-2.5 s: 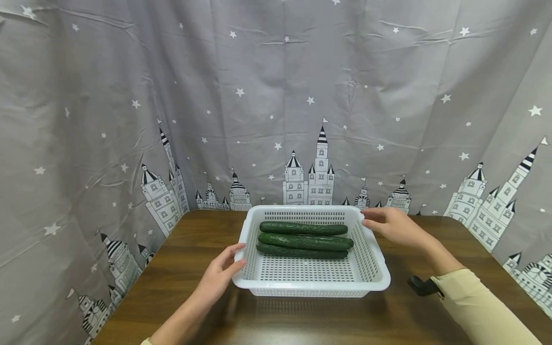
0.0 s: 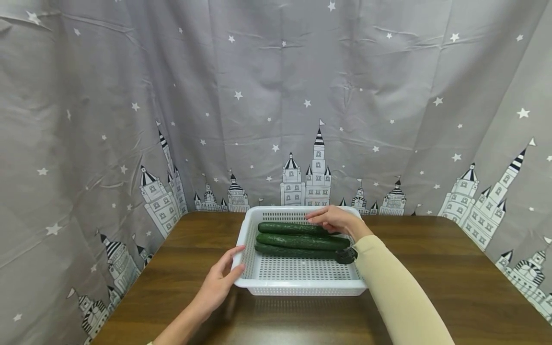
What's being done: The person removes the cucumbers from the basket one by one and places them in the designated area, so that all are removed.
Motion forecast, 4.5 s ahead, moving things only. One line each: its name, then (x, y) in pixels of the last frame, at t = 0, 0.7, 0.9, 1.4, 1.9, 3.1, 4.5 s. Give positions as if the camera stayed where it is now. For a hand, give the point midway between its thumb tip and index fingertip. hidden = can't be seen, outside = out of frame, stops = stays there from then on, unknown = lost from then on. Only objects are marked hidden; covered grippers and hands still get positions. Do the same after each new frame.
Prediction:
right hand: (296, 219) (296, 224) (297, 225) (296, 226) (296, 228) (296, 228) (301, 230)

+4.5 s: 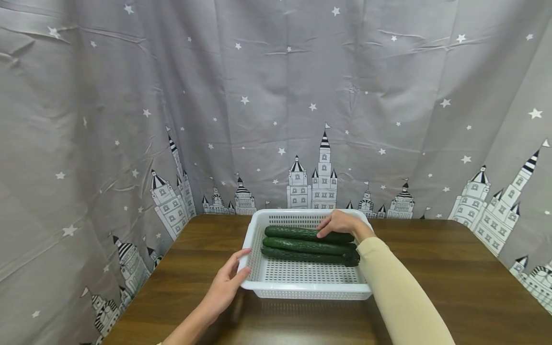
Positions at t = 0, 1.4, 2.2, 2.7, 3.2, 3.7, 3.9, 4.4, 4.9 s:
dark green cucumber: (308, 234) (308, 234) (308, 235) (308, 235) (309, 234) (309, 232) (310, 230) (311, 221) (330, 209)
right hand: (307, 232) (305, 234) (305, 233) (305, 235) (305, 234) (306, 232) (307, 230) (308, 221) (326, 211)

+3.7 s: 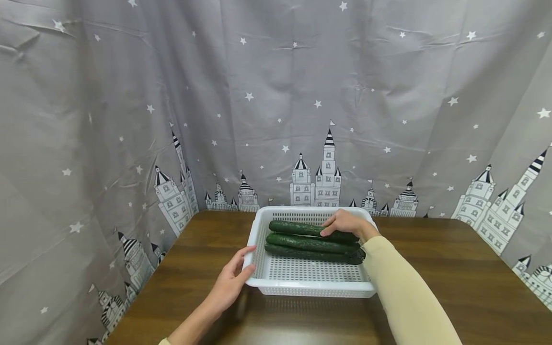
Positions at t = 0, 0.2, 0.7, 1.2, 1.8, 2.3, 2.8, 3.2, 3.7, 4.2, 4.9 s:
dark green cucumber: (313, 230) (314, 228) (315, 219) (334, 207) (371, 205) (395, 213) (412, 223) (425, 231) (439, 243) (449, 247) (461, 250)
right hand: (310, 230) (311, 228) (312, 219) (331, 209) (366, 206) (389, 214) (406, 223) (419, 231) (433, 240) (441, 245) (458, 250)

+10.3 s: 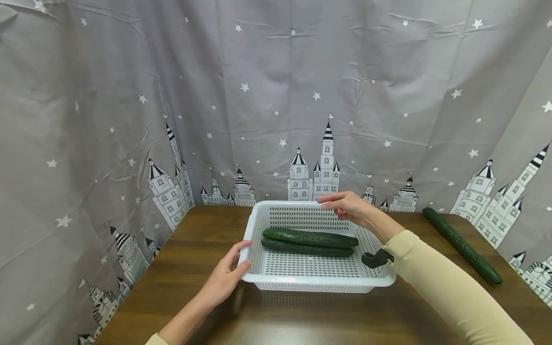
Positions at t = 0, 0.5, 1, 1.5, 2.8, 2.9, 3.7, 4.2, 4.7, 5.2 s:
dark green cucumber: (310, 238) (310, 238) (310, 238) (310, 238) (311, 239) (311, 238) (311, 238) (311, 237) (311, 234) (315, 222)
right hand: (310, 202) (303, 211) (303, 223) (303, 230) (305, 238) (305, 238) (305, 240) (304, 237) (304, 232) (309, 222)

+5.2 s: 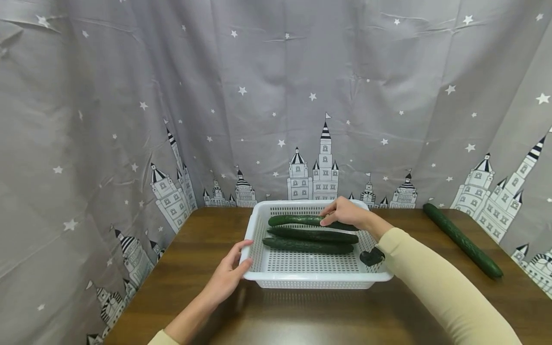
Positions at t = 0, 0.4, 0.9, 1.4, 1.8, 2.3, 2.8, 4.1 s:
dark green cucumber: (314, 220) (320, 208) (339, 197) (359, 193) (372, 193) (392, 200) (408, 208) (435, 228)
right hand: (309, 220) (316, 208) (333, 197) (353, 195) (364, 195) (383, 200) (399, 208) (425, 227)

